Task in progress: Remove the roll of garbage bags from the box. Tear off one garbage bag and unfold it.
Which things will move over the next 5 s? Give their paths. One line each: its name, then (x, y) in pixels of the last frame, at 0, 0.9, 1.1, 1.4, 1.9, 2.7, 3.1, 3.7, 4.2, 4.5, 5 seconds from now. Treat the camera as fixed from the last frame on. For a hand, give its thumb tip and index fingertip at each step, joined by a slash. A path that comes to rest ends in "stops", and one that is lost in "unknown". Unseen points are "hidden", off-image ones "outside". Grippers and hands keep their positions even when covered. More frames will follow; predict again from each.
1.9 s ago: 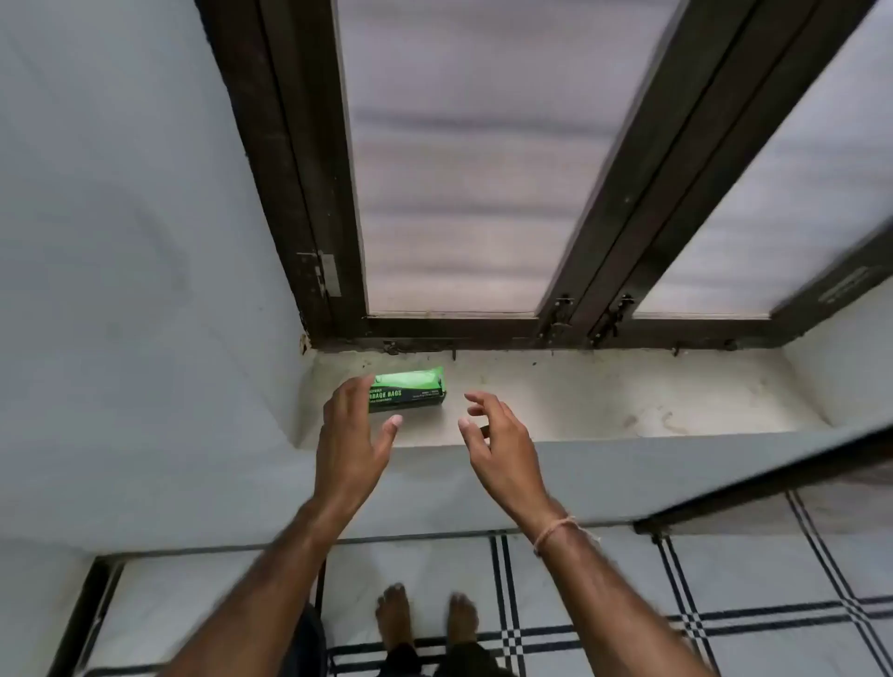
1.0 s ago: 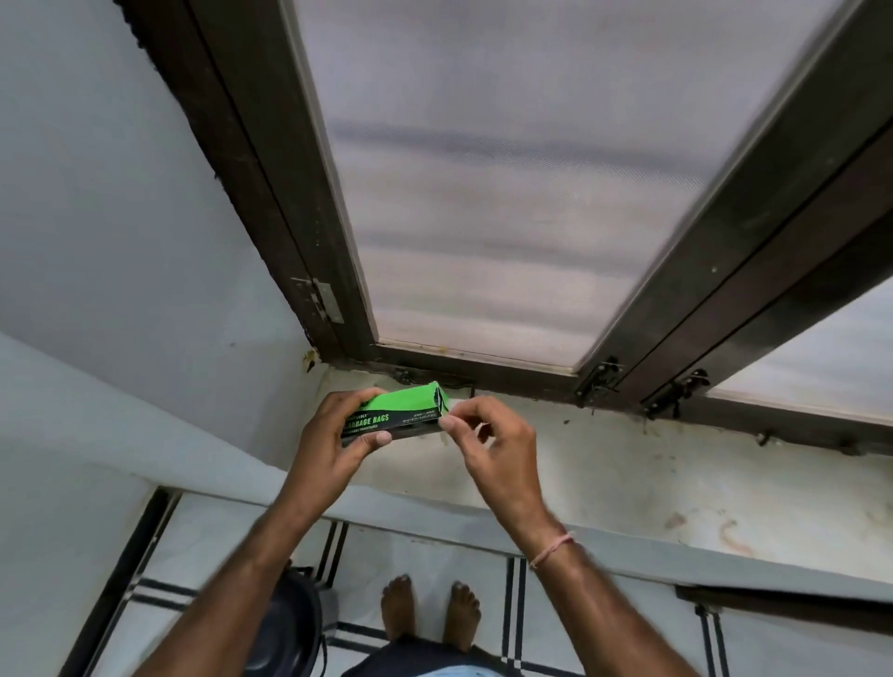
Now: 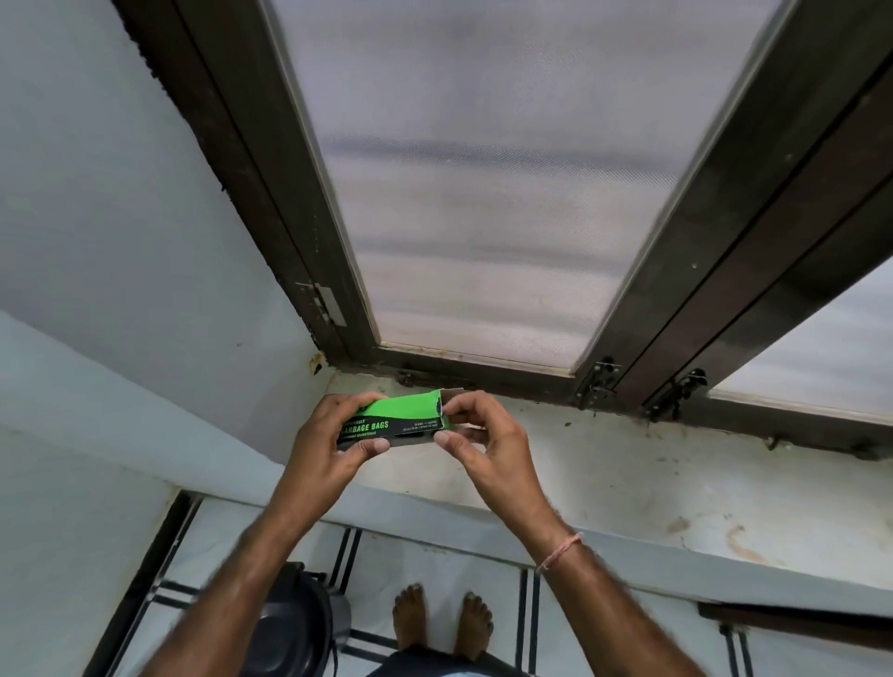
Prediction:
green and black garbage bag box: (392, 419) (402, 408) (417, 392) (396, 417) (391, 427) (382, 431) stops
roll of black garbage bags: hidden hidden (459, 431) (455, 460) (484, 452) (388, 514) (308, 586) (243, 643) (236, 645) stops
black garbage bag: hidden hidden hidden hidden hidden hidden (382, 554) (335, 599) (319, 607) (301, 644) (301, 638)
left hand: (383, 443)/(383, 398) (383, 434)/(393, 379) (387, 423)/(410, 365) (369, 434)/(391, 387) (369, 454)/(378, 395) (394, 471)/(404, 460) (314, 525)/(355, 529) (241, 562)/(301, 555) (230, 567)/(296, 563) stops
right hand: (440, 430)/(446, 411) (443, 422)/(436, 406) (462, 404)/(446, 391) (438, 437)/(447, 429) (486, 446)/(487, 420) (414, 440)/(405, 449) (416, 477)/(383, 481) (358, 537)/(338, 541) (338, 541)/(327, 561) (269, 576)/(294, 591) (274, 565)/(294, 585)

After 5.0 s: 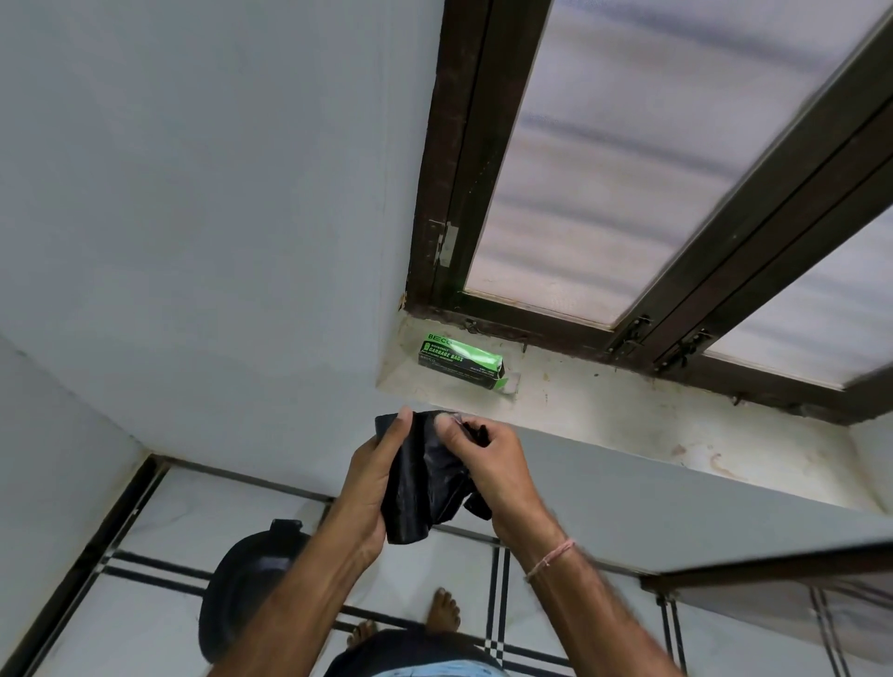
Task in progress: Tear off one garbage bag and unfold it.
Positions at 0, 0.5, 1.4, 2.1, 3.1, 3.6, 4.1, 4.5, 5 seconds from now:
roll of black garbage bags: (402, 479) (401, 479) (403, 485) (407, 487) (416, 464) (436, 468) (429, 467) (430, 468) (413, 459)
black garbage bag: (455, 472) (456, 468) (463, 482) (464, 481) (477, 474) (476, 477) (480, 480) (483, 486) (517, 507)
left hand: (412, 411)/(438, 429) (410, 410)/(436, 431) (416, 416)/(440, 438) (427, 419)/(441, 436) (404, 391)/(422, 421) (446, 398)/(456, 434) (425, 397)/(433, 431) (430, 399)/(433, 435) (407, 394)/(413, 418)
right hand: (441, 412)/(437, 441) (468, 408)/(444, 424) (441, 434)/(441, 453) (448, 439)/(446, 463) (482, 406)/(475, 427) (463, 414)/(459, 439) (480, 419)/(473, 436) (478, 440)/(472, 445) (518, 420)/(511, 464)

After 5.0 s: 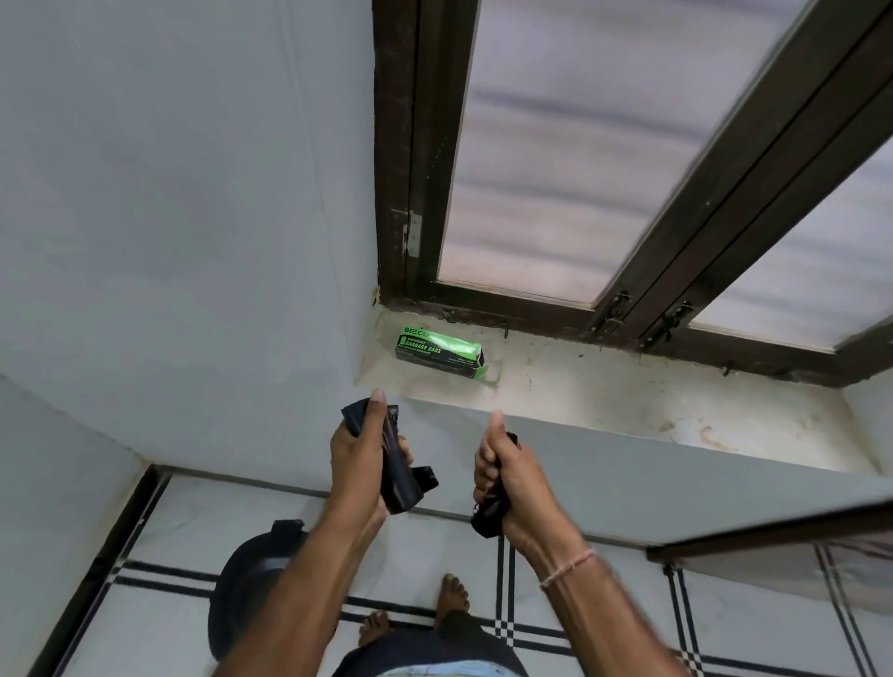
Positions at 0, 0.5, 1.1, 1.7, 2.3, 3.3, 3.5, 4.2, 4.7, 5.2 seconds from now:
green and black garbage bag box: (440, 352) (440, 352) (449, 349) (452, 328) (466, 346) (477, 346) (480, 349) (488, 359) (475, 353) (459, 355)
roll of black garbage bags: (388, 458) (489, 396) (544, 346) (544, 348) (548, 345) hidden hidden hidden hidden hidden
black garbage bag: (494, 500) (532, 465) (575, 403) (594, 387) (588, 389) (566, 363) (571, 378) (556, 372) (538, 374) (530, 382)
left hand: (377, 393)/(386, 416) (451, 354)/(459, 370) (457, 374)/(458, 337) (463, 356)/(461, 312) (489, 368)/(476, 329) (505, 363)/(484, 329) (502, 367)/(484, 333) (508, 379)/(493, 342) (489, 372)/(477, 336) (475, 379)/(466, 334)
right hand: (492, 411)/(487, 456) (504, 401)/(503, 390) (556, 350)/(557, 342) (557, 354)/(552, 335) (554, 351)/(551, 334) (543, 343)/(546, 322) (554, 340)/(541, 332) (530, 350)/(532, 348) (513, 355)/(514, 349) (510, 354)/(506, 346)

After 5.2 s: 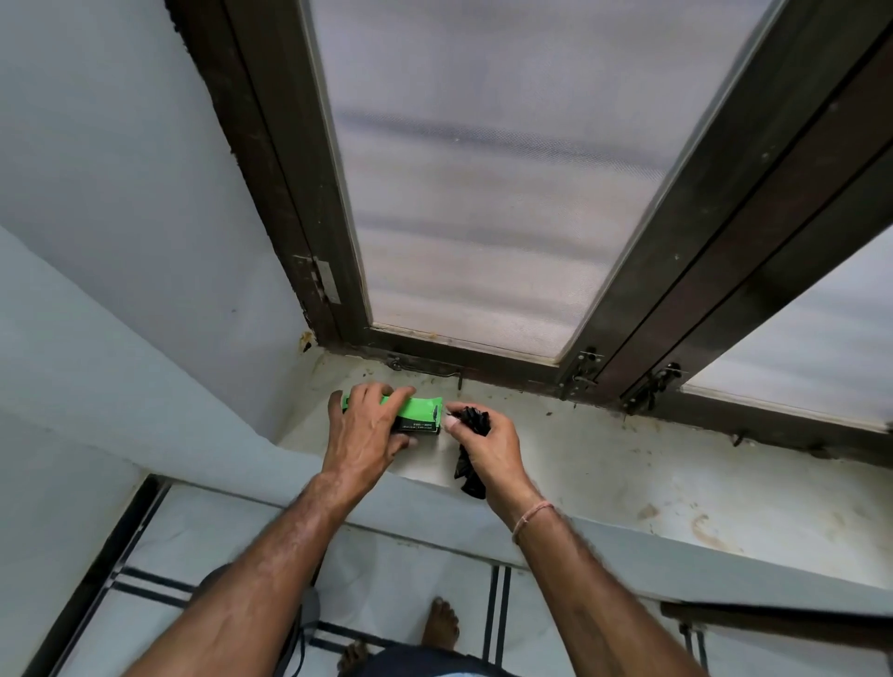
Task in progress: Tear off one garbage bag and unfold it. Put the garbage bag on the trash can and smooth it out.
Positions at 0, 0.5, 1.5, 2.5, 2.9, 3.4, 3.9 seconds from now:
black garbage bag: (472, 454) (470, 457) outside outside outside outside outside
left hand: (413, 443)/(407, 388) (418, 441)/(403, 386) (47, 650)/(74, 654) outside outside outside outside
right hand: (448, 418)/(448, 406) (451, 419)/(450, 407) (99, 653)/outside outside outside outside outside

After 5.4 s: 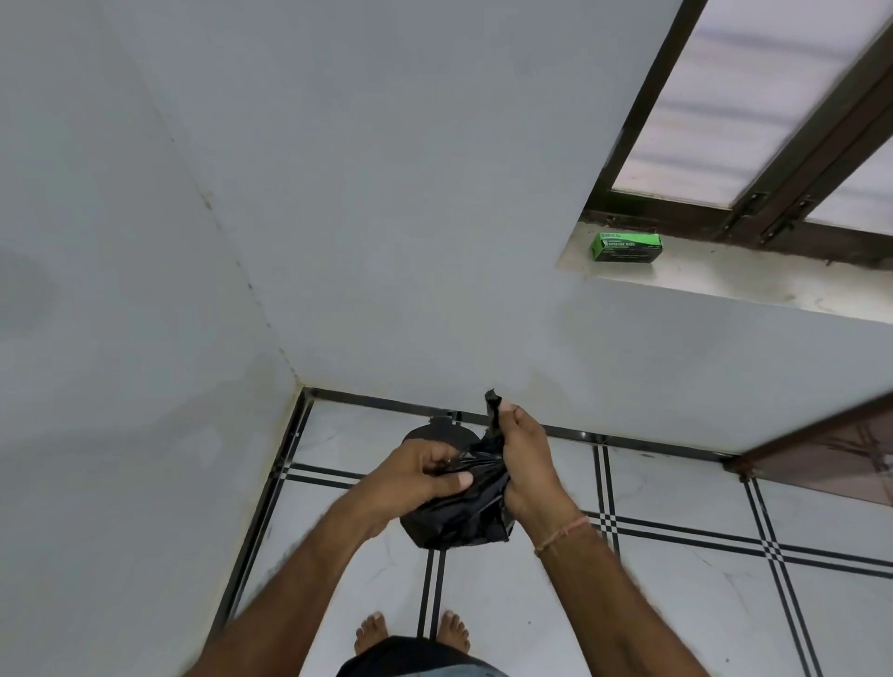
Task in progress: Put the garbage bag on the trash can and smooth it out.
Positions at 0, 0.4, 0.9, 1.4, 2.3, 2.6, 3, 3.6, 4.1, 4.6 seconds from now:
black garbage bag: (467, 491) (470, 488) (457, 467) (456, 482) (457, 486) (444, 482) (452, 485) (455, 475) (443, 476) (421, 478)
left hand: (473, 472)/(477, 470) (471, 467)/(478, 484) (460, 433)/(464, 445) (442, 438)/(458, 452) (410, 434)/(440, 467) (373, 420)/(413, 448) (403, 451)/(435, 479) (373, 459)/(392, 450) (377, 424)/(423, 452) (309, 432)/(359, 454)
right hand: (503, 402)/(489, 421) (503, 398)/(490, 415) (472, 416)/(464, 429) (458, 445)/(459, 462) (520, 425)/(494, 441) (465, 462)/(454, 442) (504, 432)/(489, 428) (530, 425)/(516, 425) (487, 416)/(462, 446) (497, 410)/(460, 446)

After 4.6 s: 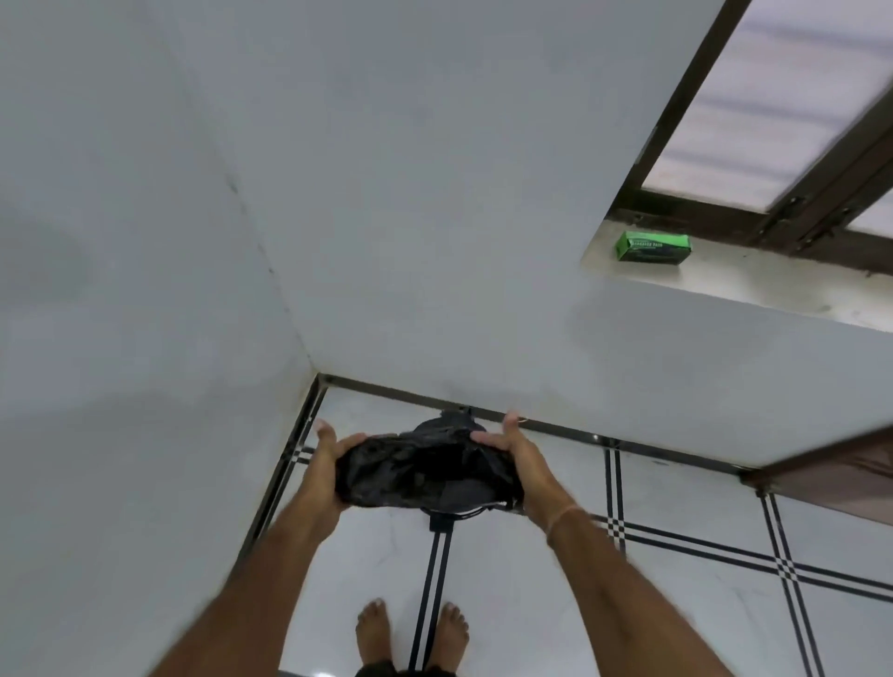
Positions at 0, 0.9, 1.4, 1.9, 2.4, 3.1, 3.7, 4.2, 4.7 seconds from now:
black garbage bag: (430, 470) (408, 437) (436, 421) (446, 443) (450, 456) (447, 459) (446, 458) (450, 447) (450, 447)
left hand: (321, 418)/(369, 443) (343, 393)/(377, 418) (386, 384)/(399, 392) (422, 426)/(431, 425) (418, 438)/(412, 436) (428, 419)/(428, 431) (422, 417)/(420, 430) (429, 411)/(425, 421) (408, 433)/(409, 437)
right hand: (510, 407)/(471, 441) (502, 376)/(474, 394) (482, 386)/(468, 392) (471, 419)/(465, 426) (479, 442)/(476, 436) (479, 440)/(479, 435) (480, 429)/(480, 446) (482, 421)/(485, 434) (499, 453)/(491, 444)

